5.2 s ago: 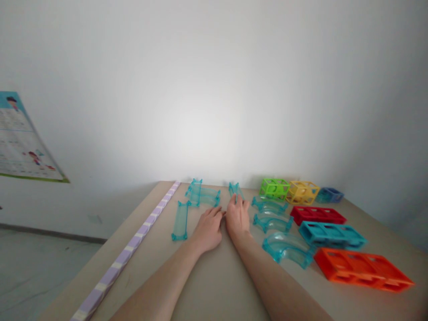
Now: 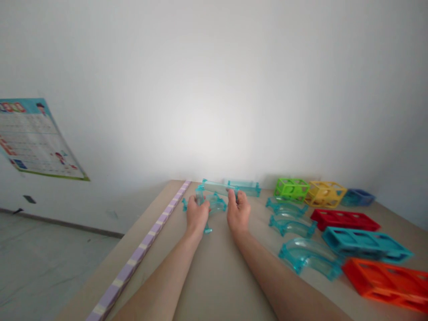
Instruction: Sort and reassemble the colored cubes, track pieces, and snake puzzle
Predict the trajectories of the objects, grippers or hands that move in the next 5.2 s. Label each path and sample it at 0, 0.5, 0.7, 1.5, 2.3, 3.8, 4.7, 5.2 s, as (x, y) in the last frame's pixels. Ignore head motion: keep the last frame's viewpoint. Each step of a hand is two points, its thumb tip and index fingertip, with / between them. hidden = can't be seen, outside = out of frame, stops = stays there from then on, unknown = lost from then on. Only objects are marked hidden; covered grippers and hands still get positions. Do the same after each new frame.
translucent teal straight track piece: (204, 211) (216, 212) (216, 212) (218, 215) (245, 208) (261, 215) stops
translucent teal wavy track piece: (191, 204) (191, 204) (191, 204) (191, 204) (195, 205) (213, 200) (216, 217) (220, 221)
translucent teal wavy track piece: (215, 203) hidden hidden hidden (214, 199) (225, 206) (237, 220) (236, 221)
left hand: (209, 201)/(205, 198) (215, 195)/(215, 195) (213, 191)/(216, 199) (212, 190)/(221, 199) (213, 205)/(215, 196) (206, 197)/(210, 200) (220, 202)/(218, 206) (225, 206)/(223, 209)
right hand: (232, 191)/(226, 197) (227, 232)/(218, 213) (223, 224)/(219, 208) (221, 223)/(215, 211) (243, 219)/(246, 205) (226, 219)/(227, 199) (234, 210)/(231, 204) (231, 215)/(231, 204)

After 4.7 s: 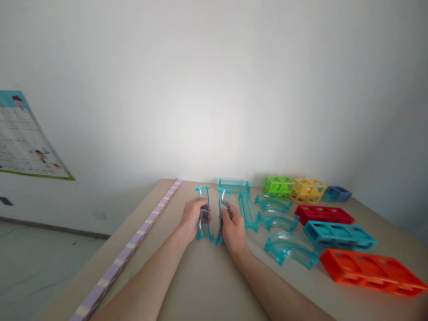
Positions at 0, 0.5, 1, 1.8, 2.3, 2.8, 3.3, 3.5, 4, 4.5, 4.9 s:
translucent teal wavy track piece: (203, 213) (206, 216) (208, 200) (216, 205) stops
translucent teal wavy track piece: (223, 215) (221, 216) (223, 206) (227, 204) (227, 204) (227, 208) stops
purple and white snake puzzle: (140, 235) (140, 235) (140, 235) (140, 235) (140, 235) (145, 232) (160, 205) (184, 198) (193, 201) (200, 184) (210, 186)
left hand: (209, 199)/(207, 203) (213, 203)/(212, 206) (210, 200)/(212, 196) (208, 223)/(217, 213) (206, 219)/(216, 205) (173, 205)/(169, 200) (179, 197)/(183, 187) (188, 200)/(195, 198) (198, 199)/(200, 206) (192, 185)/(201, 185) (208, 197)/(217, 190)
right hand: (222, 207)/(220, 201) (219, 212)/(220, 202) (227, 210)/(224, 201) (221, 224)/(215, 211) (220, 225)/(215, 212) (210, 229)/(198, 221) (201, 240)/(187, 232) (202, 225)/(197, 222) (212, 211)/(195, 223) (207, 219)/(202, 223) (209, 216)/(202, 224)

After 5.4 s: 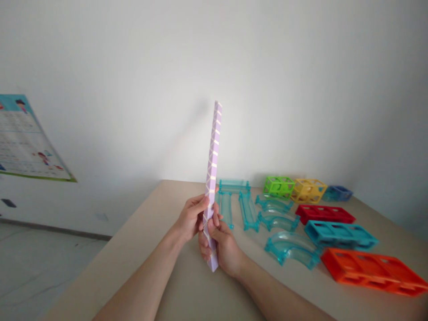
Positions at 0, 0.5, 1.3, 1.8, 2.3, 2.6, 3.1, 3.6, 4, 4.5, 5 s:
purple and white snake puzzle: (212, 178) (199, 152) (201, 161) (268, 202) (258, 174) (245, 171) (245, 243) (260, 239) (258, 239) (252, 242) (232, 245)
left hand: (210, 199)/(218, 192) (217, 201)/(216, 194) (215, 203)/(217, 201) (225, 216)/(222, 211) (214, 206)/(217, 213) (205, 196)/(210, 197) (210, 199)/(217, 210) (217, 203)/(214, 219) (215, 204)/(214, 215) (218, 206)/(216, 220) (211, 199)/(211, 207)
right hand: (208, 218)/(204, 229) (213, 211)/(206, 229) (217, 213)/(211, 222) (208, 224)/(208, 233) (201, 223)/(204, 239) (204, 222)/(207, 220) (215, 217)/(221, 230) (219, 212)/(219, 229) (222, 212)/(219, 229) (214, 213)/(219, 233) (210, 220)/(214, 225)

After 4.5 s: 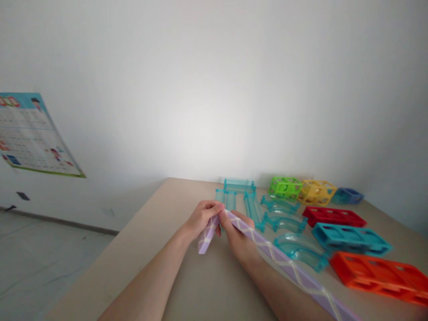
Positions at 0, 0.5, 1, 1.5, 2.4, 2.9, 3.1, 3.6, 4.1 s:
purple and white snake puzzle: (261, 242) (240, 244) (232, 247) (230, 247) (210, 251) (209, 251) (209, 251) (212, 250) (224, 228)
left hand: (225, 205)/(222, 219) (217, 197)/(217, 205) (222, 200)/(223, 207) (225, 200)/(221, 210) (207, 190)/(211, 198) (205, 189)/(209, 197) (205, 189)/(207, 196) (201, 190)/(203, 197) (197, 188)/(199, 197)
right hand: (221, 211)/(225, 232) (216, 219)/(220, 224) (226, 203)/(218, 219) unknown

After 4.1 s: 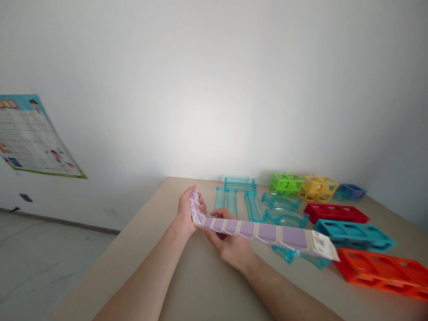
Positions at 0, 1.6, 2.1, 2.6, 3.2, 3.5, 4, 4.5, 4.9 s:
purple and white snake puzzle: (224, 226) (213, 208) (216, 206) (216, 204) (231, 205) (233, 206) (232, 204) (229, 197) (228, 199)
left hand: (197, 187)/(199, 195) (211, 194)/(213, 207) (187, 181)/(198, 198) (194, 182)/(205, 195) (202, 192)/(211, 207) (202, 194)/(212, 202) (204, 190)/(213, 208) (210, 191)/(218, 208) (218, 196)/(221, 206)
right hand: (207, 229)/(210, 224) (210, 228)/(201, 226) (211, 221)/(213, 222) (211, 223)/(210, 219) (215, 211)/(217, 210) (215, 209)/(215, 211) (217, 211)/(214, 215) (221, 206)/(222, 214) (224, 210)/(224, 218)

